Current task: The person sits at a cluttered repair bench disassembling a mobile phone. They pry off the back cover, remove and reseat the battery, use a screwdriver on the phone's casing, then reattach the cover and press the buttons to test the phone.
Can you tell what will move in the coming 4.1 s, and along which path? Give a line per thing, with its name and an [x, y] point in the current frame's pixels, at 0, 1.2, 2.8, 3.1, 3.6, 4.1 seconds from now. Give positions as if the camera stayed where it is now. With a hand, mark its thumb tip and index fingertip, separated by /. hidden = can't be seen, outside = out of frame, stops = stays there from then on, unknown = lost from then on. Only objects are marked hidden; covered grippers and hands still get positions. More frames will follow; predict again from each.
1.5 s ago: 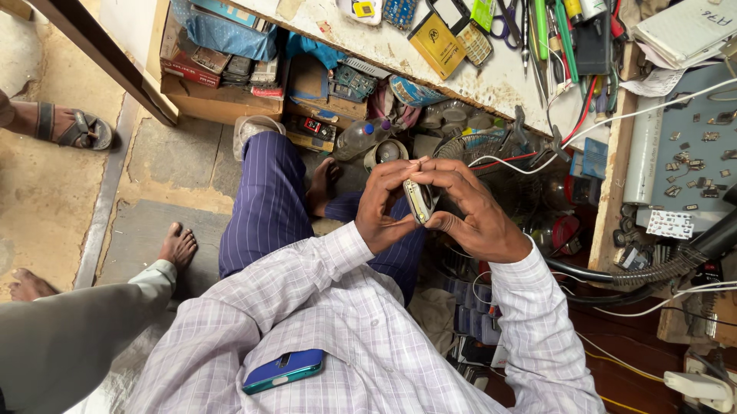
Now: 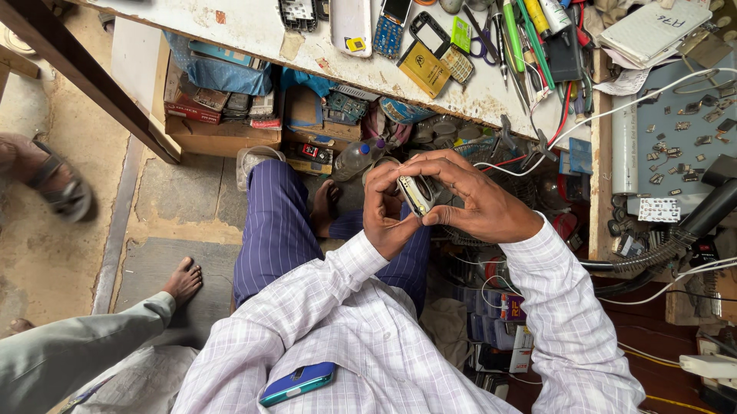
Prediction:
opened white mobile phone with round speaker: [416, 195] [403, 177] [316, 133] [280, 130] [298, 144] [308, 135]
long metal tweezers: hidden hidden hidden hidden [185, 230] [435, 161]
left hand: [440, 206]/[404, 152] [429, 199]/[379, 155] [344, 150]/[286, 126] [329, 153]/[261, 121] [98, 200]/[113, 190] [343, 146]/[277, 122]
right hand: [423, 225]/[403, 173] [514, 87]/[521, 61] [389, 69]/[385, 30] [359, 145]/[293, 126] [224, 223]/[201, 204] [478, 151]/[469, 137]

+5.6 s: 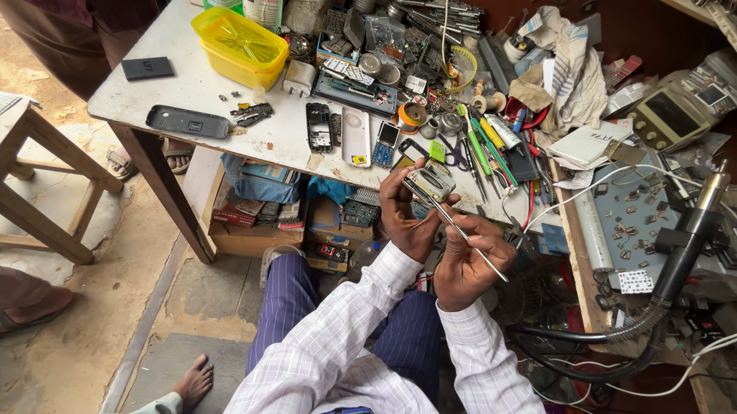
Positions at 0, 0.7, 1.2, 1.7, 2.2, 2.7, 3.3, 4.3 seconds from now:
long metal tweezers: [464, 236] [461, 239] [457, 249] [463, 262] [448, 273] [443, 266] [474, 245] [479, 246]
left hand: [456, 194]/[407, 162] [455, 199]/[406, 163] [457, 210]/[400, 170] [454, 218]/[394, 175] [454, 207]/[396, 178] [454, 204]/[396, 176] [461, 193]/[406, 163] [468, 196]/[410, 166]
right hand: [450, 230]/[476, 237] [444, 229]/[470, 235] [438, 242]/[462, 245] [440, 255]/[466, 253] [431, 262]/[455, 273] [427, 257]/[451, 265] [457, 236]/[485, 242] [455, 235]/[485, 242]

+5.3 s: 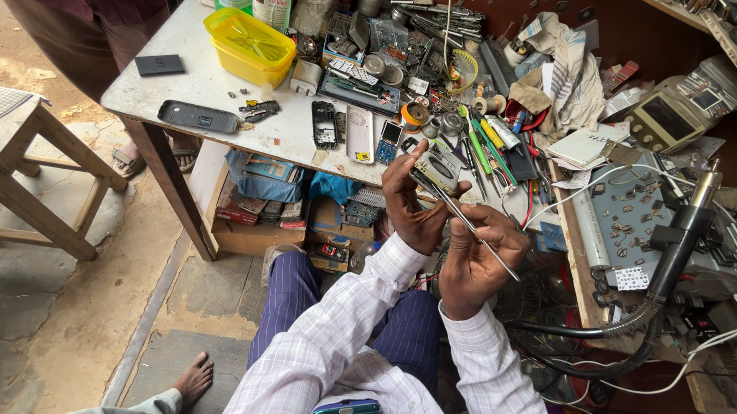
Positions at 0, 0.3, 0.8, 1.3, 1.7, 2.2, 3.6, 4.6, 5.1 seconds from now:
opened white mobile phone with round speaker: [436, 169] [437, 170] [436, 165] [443, 145] [441, 147] [437, 146] [428, 158] [432, 152] [428, 151]
long metal tweezers: [477, 233] [477, 231] [492, 239] [487, 209] [481, 210] [495, 206] [479, 237] [483, 224] [481, 227]
left hand: [469, 189]/[414, 160] [472, 190]/[415, 160] [470, 180]/[412, 152] [467, 170]/[427, 147] [469, 166]/[430, 145] [473, 167]/[431, 151] [463, 173]/[403, 161] [467, 169]/[407, 156] [466, 172]/[404, 161]
right hand: [455, 223]/[484, 229] [457, 220]/[483, 226] [472, 228]/[503, 235] [464, 197]/[496, 205] [458, 199]/[488, 203] [467, 194]/[501, 198] [455, 222]/[483, 229] [457, 212]/[490, 216] [456, 217]/[488, 222]

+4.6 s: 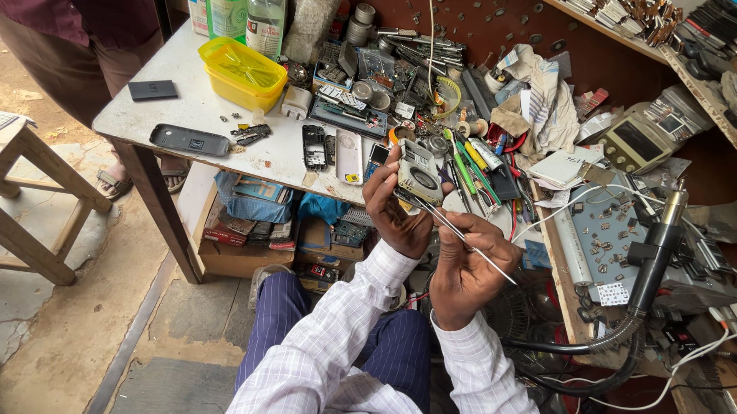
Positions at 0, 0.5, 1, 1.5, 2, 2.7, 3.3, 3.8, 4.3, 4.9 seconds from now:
long metal tweezers: [469, 243] [467, 246] [464, 251] [467, 253] [477, 266] [469, 254] [469, 246] [470, 239] [462, 232] [460, 238]
right hand: [443, 232]/[475, 235] [443, 236]/[473, 241] [441, 243]/[466, 239] [447, 244]/[467, 239] [453, 253]/[475, 251] [447, 236]/[472, 245] [445, 232]/[471, 239] [447, 227]/[473, 230] [441, 222]/[466, 225] [438, 228]/[464, 228]

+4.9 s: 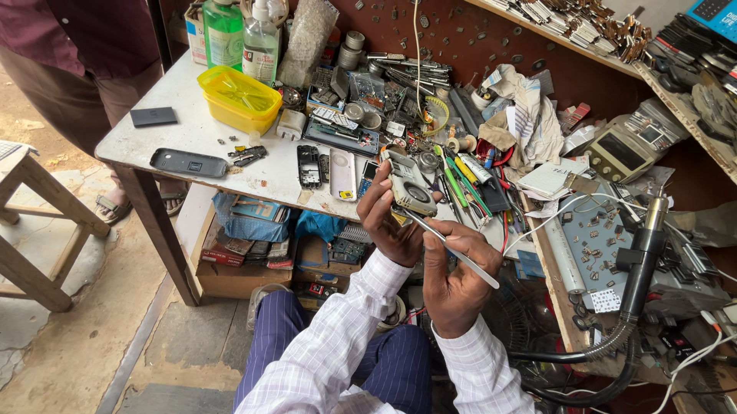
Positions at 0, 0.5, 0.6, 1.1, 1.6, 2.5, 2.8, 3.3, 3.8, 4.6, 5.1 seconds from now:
opened white mobile phone with round speaker: [410, 185] [409, 188] [410, 189] [407, 189] [402, 189] [397, 189] [396, 191] stops
long metal tweezers: [450, 248] [455, 259] [456, 260] [452, 259] [449, 262] [452, 262] [456, 262] [446, 260] [453, 261] [442, 267] [444, 263]
left hand: [443, 200]/[390, 195] [439, 202]/[388, 201] [439, 202]/[388, 201] [437, 204]/[385, 201] [434, 204]/[381, 202] [428, 200]/[376, 204] [427, 201]/[375, 206] [430, 207]/[377, 207] stops
right hand: [429, 240]/[453, 239] [432, 245]/[457, 244] [433, 247]/[459, 245] [427, 248]/[452, 247] [425, 249]/[451, 249] [431, 250]/[455, 249] [438, 250]/[459, 251] [426, 247]/[449, 250] [434, 249]/[456, 249] [423, 253]/[445, 256] [423, 249]/[447, 252]

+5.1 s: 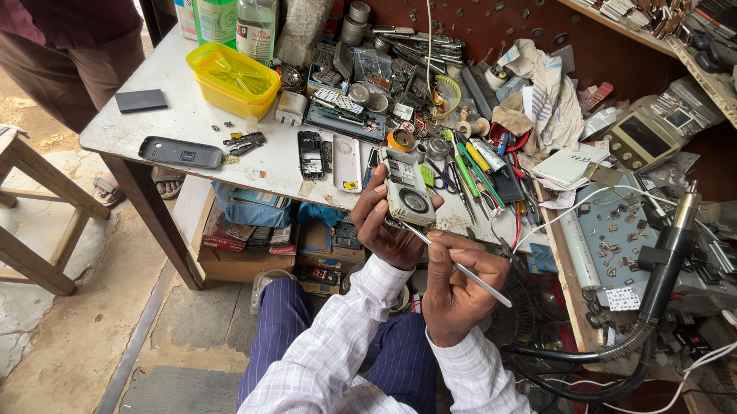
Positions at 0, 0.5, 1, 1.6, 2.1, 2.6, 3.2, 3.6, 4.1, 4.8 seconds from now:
long metal tweezers: [456, 265] [461, 254] [457, 250] [455, 255] [463, 260] [470, 262] [474, 253] [472, 251] [471, 244] [467, 246]
left hand: [443, 202]/[386, 206] [442, 200]/[383, 206] [436, 199]/[378, 208] [438, 207]/[376, 210] [438, 207]/[376, 211] [437, 203]/[377, 213] [437, 203]/[376, 208] stops
right hand: [434, 250]/[460, 253] [447, 242]/[465, 243] [444, 241]/[456, 242] [442, 245]/[454, 247] [458, 252]/[466, 249] [474, 260]/[474, 250] [479, 250]/[477, 240] [475, 249]/[476, 241] [474, 240]/[472, 234] [462, 239]/[460, 234]

